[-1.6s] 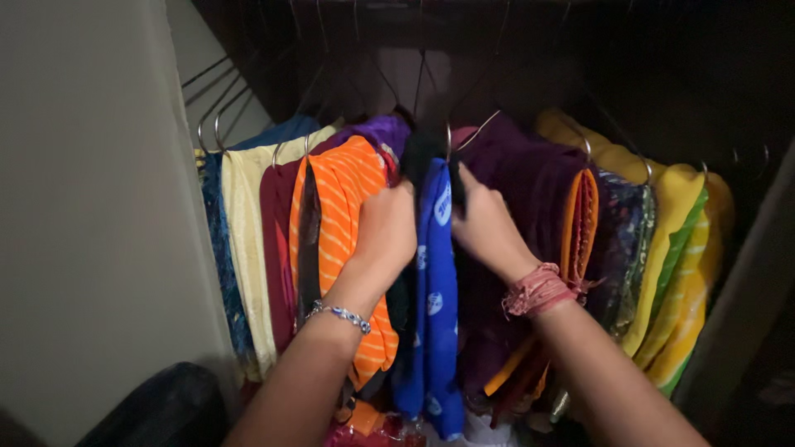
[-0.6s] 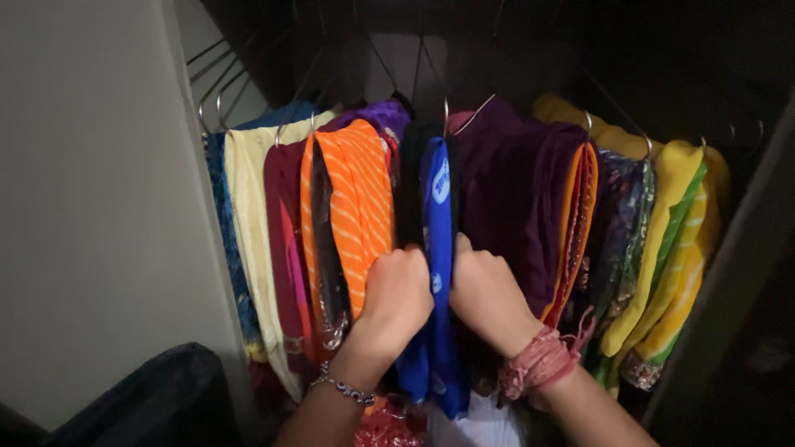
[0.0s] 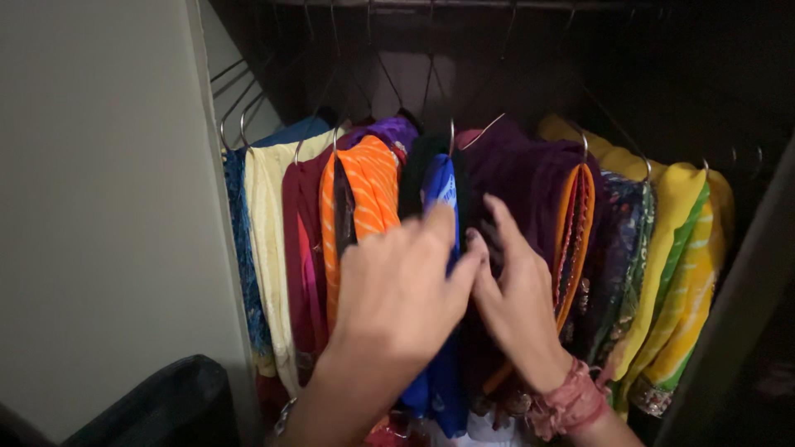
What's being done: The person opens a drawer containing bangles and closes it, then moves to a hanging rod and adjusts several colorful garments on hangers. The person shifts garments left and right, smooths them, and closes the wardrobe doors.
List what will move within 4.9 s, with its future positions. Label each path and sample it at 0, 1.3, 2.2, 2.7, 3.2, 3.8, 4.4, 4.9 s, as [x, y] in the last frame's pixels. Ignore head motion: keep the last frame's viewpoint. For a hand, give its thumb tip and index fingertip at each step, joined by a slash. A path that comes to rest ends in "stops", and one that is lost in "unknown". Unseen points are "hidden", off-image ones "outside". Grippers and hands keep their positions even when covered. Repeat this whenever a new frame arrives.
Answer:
blue printed and dark green garments on hanger: [441, 192] [438, 168] [446, 179] [426, 176] [419, 176] [419, 179] [419, 204] [442, 201]
orange striped sari on hanger: [360, 205] [385, 206] [389, 253] [378, 189] [375, 193] [379, 195] [382, 224] [384, 235]
maroon and pink sari on hanger: [304, 255] [304, 255] [338, 202] [332, 205] [326, 239] [343, 228] [341, 209] [328, 191]
cream garment on hanger: [267, 248] [267, 248] [273, 233] [287, 227] [270, 196] [313, 201] [309, 199] [293, 209]
teal fringed garment on hanger: [242, 242] [242, 242] [242, 242] [242, 242] [242, 242] [260, 194] [261, 230] [261, 230]
left hand: [471, 264]/[445, 241] [451, 283]/[438, 235] [367, 239]/[315, 192] [364, 272]/[343, 240] [304, 226]/[245, 177] [337, 252]/[315, 209] [357, 267]/[320, 226] [389, 244]/[305, 205]
right hand: [471, 246]/[487, 198] [380, 246]/[406, 182] [404, 239]/[381, 196] [339, 238]/[356, 189] [349, 235]/[353, 191] [353, 239]/[355, 196] [368, 282]/[359, 232] [454, 266]/[481, 216]

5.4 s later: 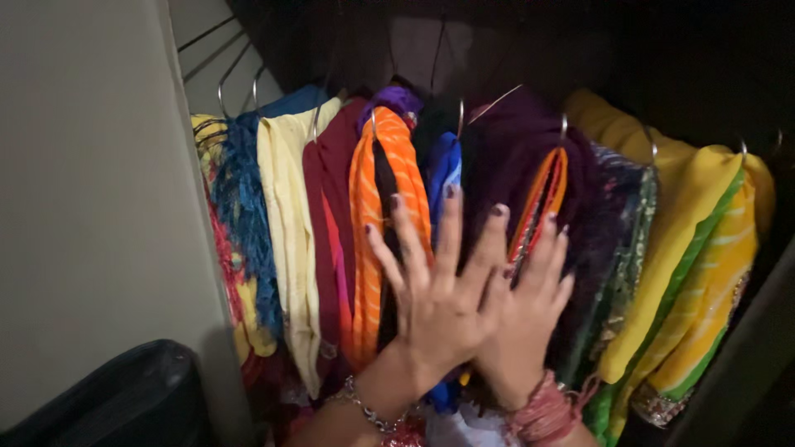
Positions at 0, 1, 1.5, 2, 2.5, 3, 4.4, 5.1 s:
dark purple and orange sari on hanger: [522, 192] [568, 204] [543, 211] [532, 200] [531, 206] [527, 214] [543, 200] [554, 222]
dark floral sari on hanger: [617, 242] [645, 226] [621, 202] [626, 174] [630, 172] [638, 196] [652, 267] [652, 267]
yellow and green sari on hanger: [689, 267] [751, 222] [697, 250] [739, 226] [692, 224] [695, 258] [744, 263] [748, 271]
left hand: [503, 267]/[498, 207] [541, 264]/[566, 205] [642, 286]/[674, 233] [647, 240]/[659, 196] [628, 268]/[673, 216] [644, 295]/[665, 229] [594, 297]/[619, 236] [606, 330]/[633, 283]
right hand: [488, 274]/[512, 224] [586, 281]/[662, 230] [527, 293]/[560, 253] [657, 296]/[672, 266] [623, 276]/[694, 232] [669, 294]/[684, 270] [645, 352]/[655, 327] [597, 339]/[682, 291]

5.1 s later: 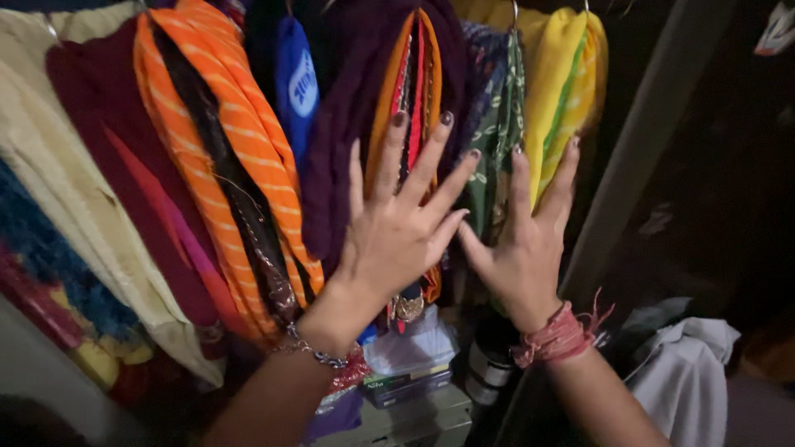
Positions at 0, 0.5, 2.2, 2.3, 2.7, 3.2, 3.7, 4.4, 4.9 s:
dark purple and orange sari on hanger: [379, 106] [373, 150] hidden [451, 268] [439, 237] [382, 200] [375, 196] [404, 132] [358, 121]
dark floral sari on hanger: [493, 124] [493, 124] [493, 124] [493, 124] [493, 124] [493, 124] [493, 124] [487, 104] [437, 56]
yellow and green sari on hanger: [559, 106] [529, 144] [632, 254] [637, 257] [636, 256] [569, 209] [552, 181] [573, 103] [573, 103]
left hand: [462, 210]/[475, 154] [455, 232]/[466, 181] unknown
right hand: [459, 221]/[518, 149] [457, 239]/[508, 156] [508, 248]/[531, 224] [511, 249]/[534, 224] [520, 254]/[543, 217] [487, 266]/[504, 226] [419, 234]/[476, 168] [411, 236]/[452, 165] [368, 249]/[393, 170]

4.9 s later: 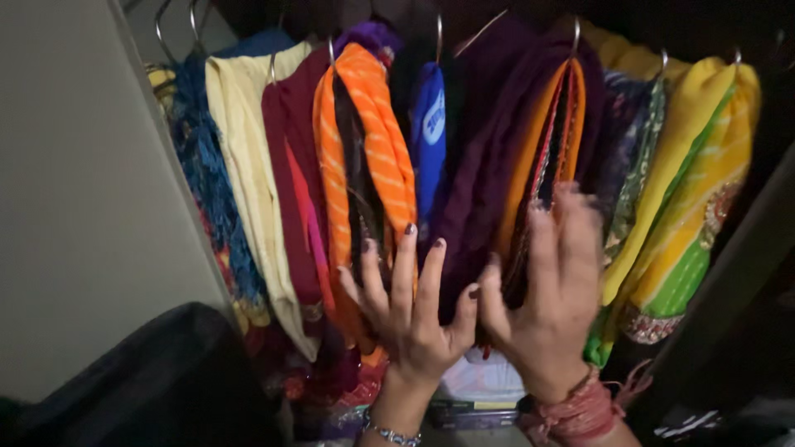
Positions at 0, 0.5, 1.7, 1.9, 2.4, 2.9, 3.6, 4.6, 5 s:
blue printed and dark green garments on hanger: [429, 149] [429, 149] [429, 149] [429, 149] [420, 133] [438, 153] stops
dark purple and orange sari on hanger: [515, 161] [509, 151] [527, 153] [533, 147] [533, 158] [545, 151] [547, 152] [539, 152] [538, 149]
left hand: [469, 280]/[436, 238] [482, 203]/[448, 184] [455, 237]/[454, 183] [479, 234]/[466, 174] [444, 188]/[447, 149] [525, 218]/[491, 129] [522, 194]/[501, 158] [487, 216]/[488, 211] [496, 263]/[498, 236]
right hand: [497, 262]/[540, 203] [471, 248]/[476, 213] [515, 240]/[519, 206] [511, 247]/[519, 216] [520, 250]/[533, 221] [520, 251]/[527, 216] stops

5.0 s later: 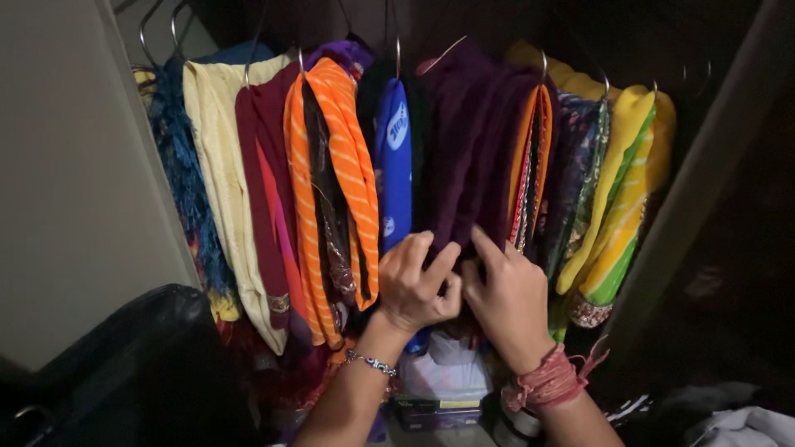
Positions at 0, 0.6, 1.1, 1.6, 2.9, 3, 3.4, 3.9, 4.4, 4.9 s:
dark purple and orange sari on hanger: [484, 168] [493, 168] [486, 170] [493, 160] [481, 164] [479, 164] [473, 164] [462, 163] [476, 171] [474, 171]
left hand: [450, 267]/[450, 243] [458, 205]/[439, 185] [456, 246]/[446, 221] [481, 204]/[455, 181] [475, 215]/[448, 208] [448, 207]/[437, 205] [431, 205]/[426, 196] [427, 211]/[407, 187] [414, 183]/[418, 162] [428, 232]/[425, 196]
right hand: [471, 261]/[473, 226] [472, 265]/[471, 226] [475, 263]/[473, 230] [475, 269]/[472, 247] [465, 281]/[466, 253] [469, 272]/[468, 244] [466, 247]/[481, 226] [428, 249]/[443, 224] [464, 257]/[476, 254] [455, 267]/[474, 275]

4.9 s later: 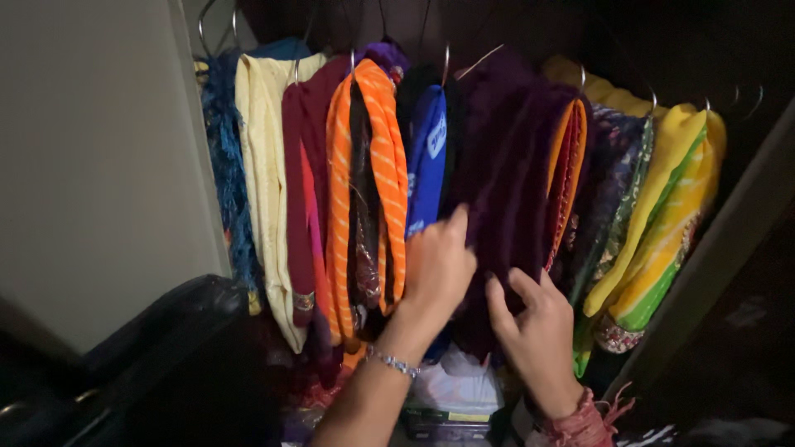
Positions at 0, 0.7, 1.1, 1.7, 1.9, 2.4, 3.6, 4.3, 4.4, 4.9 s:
dark purple and orange sari on hanger: [518, 186] [517, 187] [514, 180] [508, 188] [508, 190] [504, 200] [531, 186] [534, 198] stops
left hand: [461, 244]/[461, 207] [445, 298]/[442, 273] [477, 245]/[460, 224] [447, 255]/[446, 220] [437, 255]/[442, 226] [431, 260]/[435, 244] [511, 179]/[487, 127] [476, 210]/[462, 151] [474, 210]/[462, 155] [458, 217]/[456, 163]
right hand: [491, 282]/[510, 292] [493, 281]/[510, 297] [488, 283]/[501, 293] [465, 295]/[475, 280] [487, 285]/[502, 277] [481, 318]/[495, 306] [549, 253]/[560, 237] [570, 223]/[613, 179] [563, 223]/[604, 183] [606, 184]/[602, 200]

